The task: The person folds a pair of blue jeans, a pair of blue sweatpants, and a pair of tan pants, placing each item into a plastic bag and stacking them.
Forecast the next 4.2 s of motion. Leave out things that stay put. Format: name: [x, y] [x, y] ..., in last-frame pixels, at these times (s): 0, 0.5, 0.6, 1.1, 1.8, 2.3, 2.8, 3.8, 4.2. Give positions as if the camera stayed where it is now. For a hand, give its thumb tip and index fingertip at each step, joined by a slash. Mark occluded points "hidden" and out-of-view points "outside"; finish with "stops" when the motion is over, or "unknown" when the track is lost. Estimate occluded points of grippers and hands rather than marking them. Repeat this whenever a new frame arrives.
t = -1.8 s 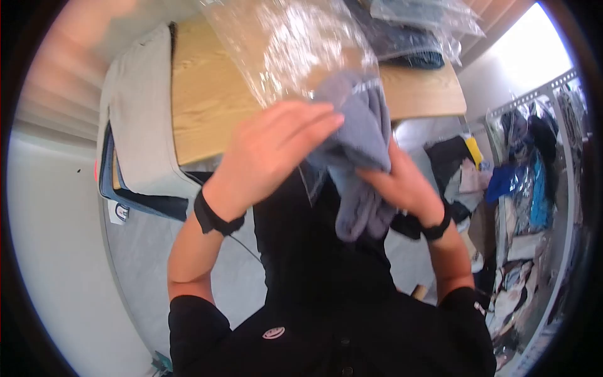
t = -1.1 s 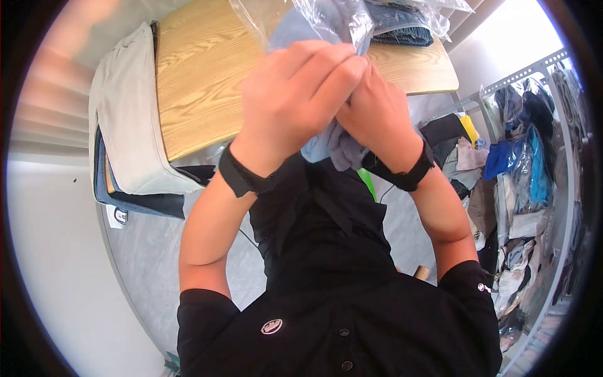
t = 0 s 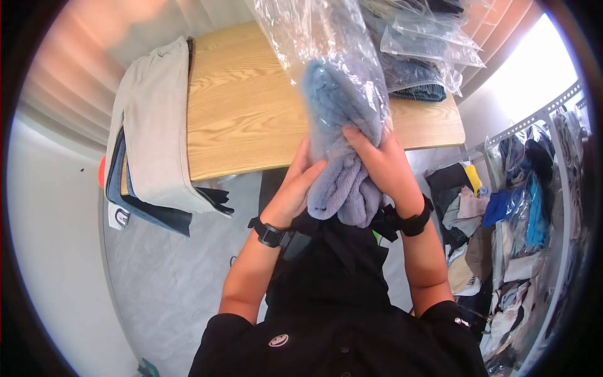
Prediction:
blue sweatpants: [343, 143] [314, 136] [310, 138] [302, 131] [288, 89] [285, 88] [282, 89] [270, 88] [277, 86]
clear plastic bag: [325, 66] [304, 101] [297, 106] [295, 108] [289, 105] [289, 103] [282, 105] [268, 108] [269, 102]
left hand: [321, 158]/[321, 129] [278, 172]/[300, 149] [270, 179]/[293, 153] [301, 170]/[303, 160] [300, 169]/[310, 160] [304, 177]/[307, 157] [294, 136]/[269, 103] [294, 151]/[278, 122] [292, 151]/[277, 121]
right hand: [350, 133]/[354, 113] [338, 172]/[354, 117] [340, 199]/[341, 138] [328, 171]/[316, 140] [301, 109]/[296, 90] [304, 101]/[295, 84] [273, 107]/[264, 86] [244, 103]/[236, 95] [265, 74]/[278, 52]

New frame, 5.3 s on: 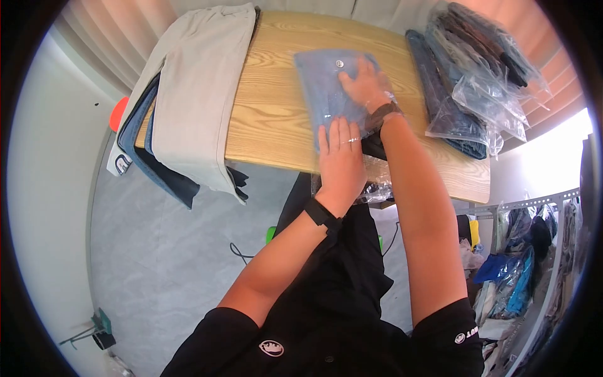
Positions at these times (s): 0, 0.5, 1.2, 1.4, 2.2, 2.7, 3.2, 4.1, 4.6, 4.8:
blue sweatpants: [341, 97] [339, 94] [360, 107] [360, 107] [365, 131] [378, 176] [392, 157] [500, 31] [493, 23] [493, 23]
clear plastic bag: [346, 115] [346, 112] [359, 126] [359, 126] [360, 150] [374, 188] [388, 161] [505, 38] [498, 39] [498, 39]
left hand: [355, 153]/[353, 124] [354, 153]/[353, 123] [344, 159]/[345, 129] [336, 169]/[346, 138] [332, 153]/[305, 132] [356, 197]/[353, 192] [385, 224]/[378, 194] [377, 134]/[377, 124] [372, 138]/[371, 129] [368, 137]/[366, 125]
right hand: [342, 76]/[364, 57] [349, 68]/[376, 61] [365, 159]/[384, 127] [383, 197]/[392, 169] [389, 180]/[396, 158] [415, 225]/[405, 212] [441, 208]/[437, 194] [533, 45]/[529, 47] [545, 41]/[542, 46] [539, 106]/[550, 93]

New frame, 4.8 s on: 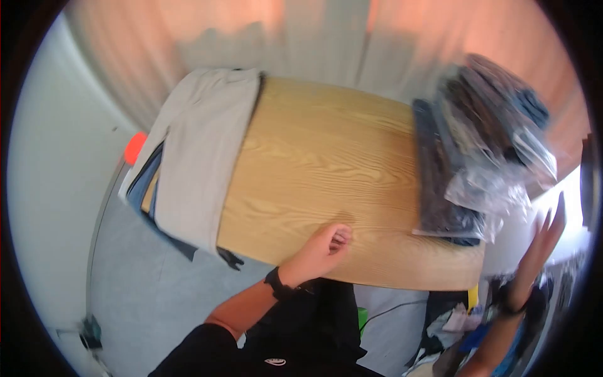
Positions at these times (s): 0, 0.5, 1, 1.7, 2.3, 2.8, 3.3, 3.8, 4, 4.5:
tan pants: [203, 151] [194, 132] [183, 133] [263, 197] [268, 204] [269, 219] [254, 228] [266, 235] [251, 193] [262, 201]
left hand: [344, 246]/[345, 234] [250, 132]/[239, 119] [210, 90]/[211, 99] [326, 283]/[325, 275] [229, 267]/[243, 261] [163, 281]/[170, 273] [98, 269]/[105, 254] [73, 246]/[73, 237] [84, 170]/[90, 177] [130, 176]/[122, 176]
right hand: [538, 214]/[557, 191] [402, 273]/[410, 258] [393, 268]/[395, 260] [388, 231]/[394, 200] [352, 243]/[347, 207] [378, 276]/[361, 253] [414, 265]/[401, 251] [450, 241]/[447, 230] [417, 171]/[420, 154] [395, 202]/[392, 203]

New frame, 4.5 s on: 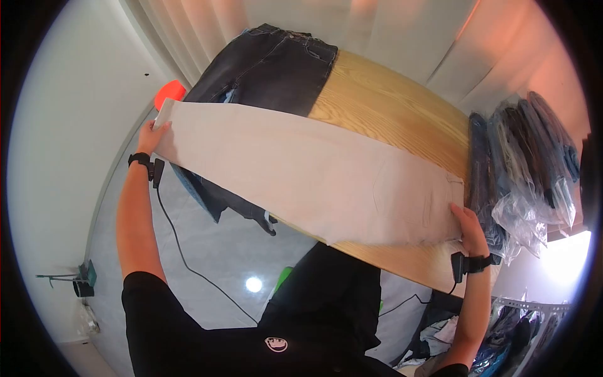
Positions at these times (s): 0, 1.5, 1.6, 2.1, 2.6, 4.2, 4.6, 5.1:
tan pants: [316, 174] [345, 198] [336, 193] [340, 196] [339, 196] [367, 203] [342, 200] [328, 198]
left hand: [169, 123]/[158, 123] [127, 90]/[135, 92] [155, 96]/[162, 106] [178, 123]/[168, 126] [170, 127]/[167, 134] [232, 104]/[239, 100] [159, 155]/[174, 139] [161, 157]/[175, 136]
right hand: [453, 208]/[446, 207] [500, 252]/[499, 247] [475, 242]/[479, 238] [461, 253]/[471, 253] [465, 266]/[459, 263] [452, 289]/[460, 283] [465, 293]/[461, 278] [457, 278]/[455, 264]

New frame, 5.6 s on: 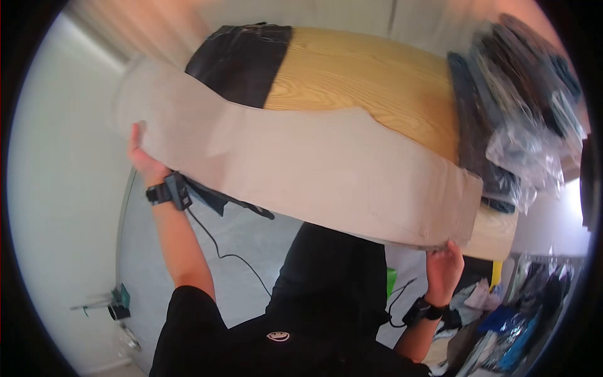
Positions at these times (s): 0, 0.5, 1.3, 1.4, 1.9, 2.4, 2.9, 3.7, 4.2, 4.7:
tan pants: [311, 170] [381, 185] [382, 185] [377, 182] [367, 179] [359, 173] stops
left hand: [136, 128]/[149, 113] [432, 227]/[461, 202] [431, 248]/[451, 230] [416, 233]/[430, 210] [282, 158]/[269, 169] [318, 173]/[307, 142] [312, 173]/[304, 145] [449, 214]/[450, 181] [446, 216]/[448, 185] [473, 276]/[492, 270]
right hand: [452, 245]/[453, 227] [461, 245]/[455, 222] [478, 244]/[467, 223] [476, 239]/[474, 222] [454, 224]/[470, 202] [407, 208]/[422, 176] [432, 227]/[452, 201] unknown

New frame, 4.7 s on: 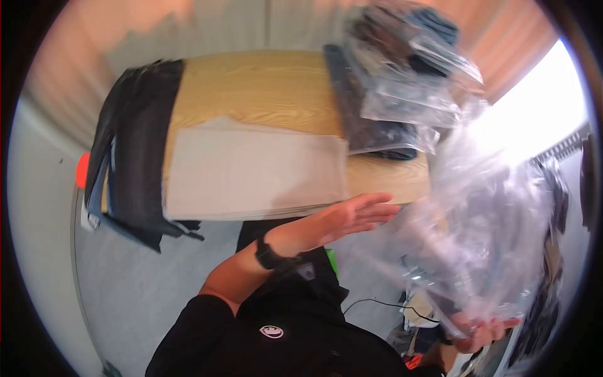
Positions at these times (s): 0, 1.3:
clear plastic bag: [476, 231] [214, 156]
left hand: [347, 196]/[387, 195] [160, 216]/[159, 214]
right hand: [480, 328]/[481, 329] [298, 170]/[314, 145]

